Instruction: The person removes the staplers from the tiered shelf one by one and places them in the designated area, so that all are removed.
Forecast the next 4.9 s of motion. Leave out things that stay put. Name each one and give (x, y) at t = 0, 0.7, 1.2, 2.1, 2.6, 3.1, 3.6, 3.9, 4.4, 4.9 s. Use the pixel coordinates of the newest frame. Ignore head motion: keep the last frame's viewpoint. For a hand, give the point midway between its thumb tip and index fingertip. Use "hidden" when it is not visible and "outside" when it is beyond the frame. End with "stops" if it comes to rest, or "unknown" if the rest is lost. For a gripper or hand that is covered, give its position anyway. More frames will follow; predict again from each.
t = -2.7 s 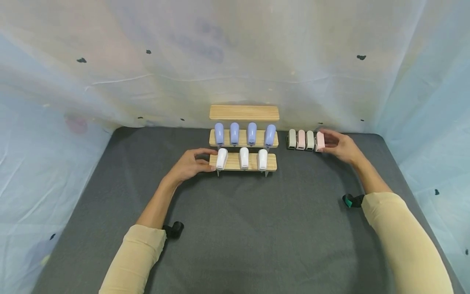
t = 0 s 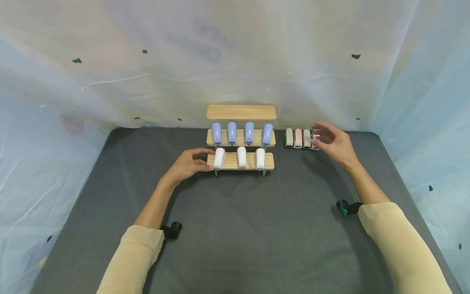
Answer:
lavender-blue mini stapler: (267, 135) (267, 135) (267, 135) (267, 135) (267, 134) (267, 135) (275, 136) (282, 138) (290, 143) (293, 148)
right hand: (310, 132) (299, 134) (288, 133) (270, 134) (265, 134) (264, 134) (272, 136) (279, 138) (288, 143) (291, 148)

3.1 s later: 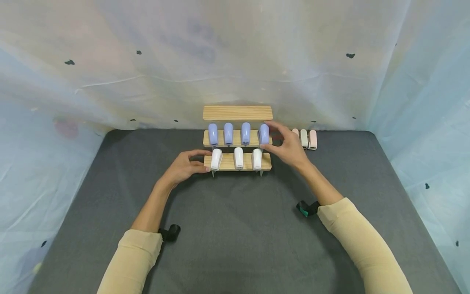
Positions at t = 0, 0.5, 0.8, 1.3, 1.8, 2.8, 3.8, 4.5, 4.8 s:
lavender-blue mini stapler: (264, 135) (272, 136) (279, 138) (287, 143) (290, 148) (288, 155) (287, 159) stops
right hand: (260, 134) (269, 136) (276, 138) (285, 143) (288, 148) (286, 154) (289, 150) (281, 145) (276, 141)

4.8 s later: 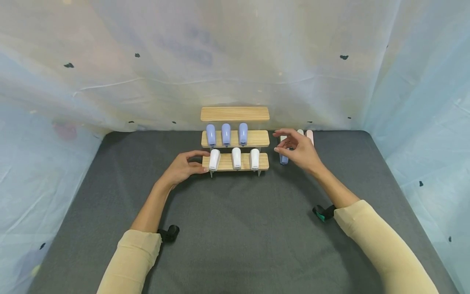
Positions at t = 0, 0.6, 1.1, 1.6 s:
right hand: (273, 141) (263, 136) (254, 135) (245, 133)

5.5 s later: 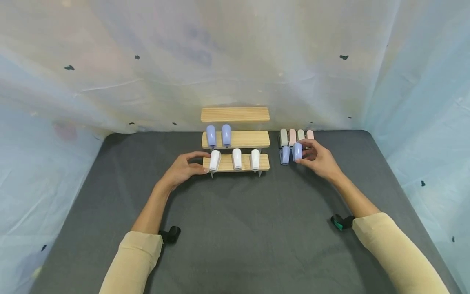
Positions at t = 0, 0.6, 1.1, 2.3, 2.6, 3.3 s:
right hand: (296, 152) (293, 155) (293, 155) (288, 142) (279, 138) (264, 134)

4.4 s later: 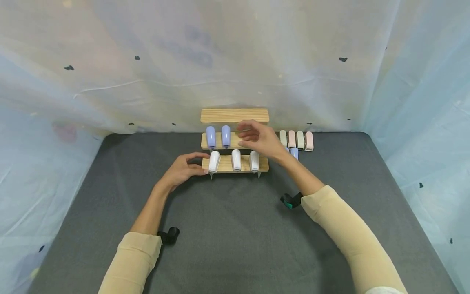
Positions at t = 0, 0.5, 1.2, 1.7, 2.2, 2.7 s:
lavender-blue mini stapler: (225, 136) (225, 136) (225, 136) (226, 137) (230, 136) (237, 135)
right hand: (236, 134) (227, 134) (222, 136) (222, 137) (227, 135) (233, 134)

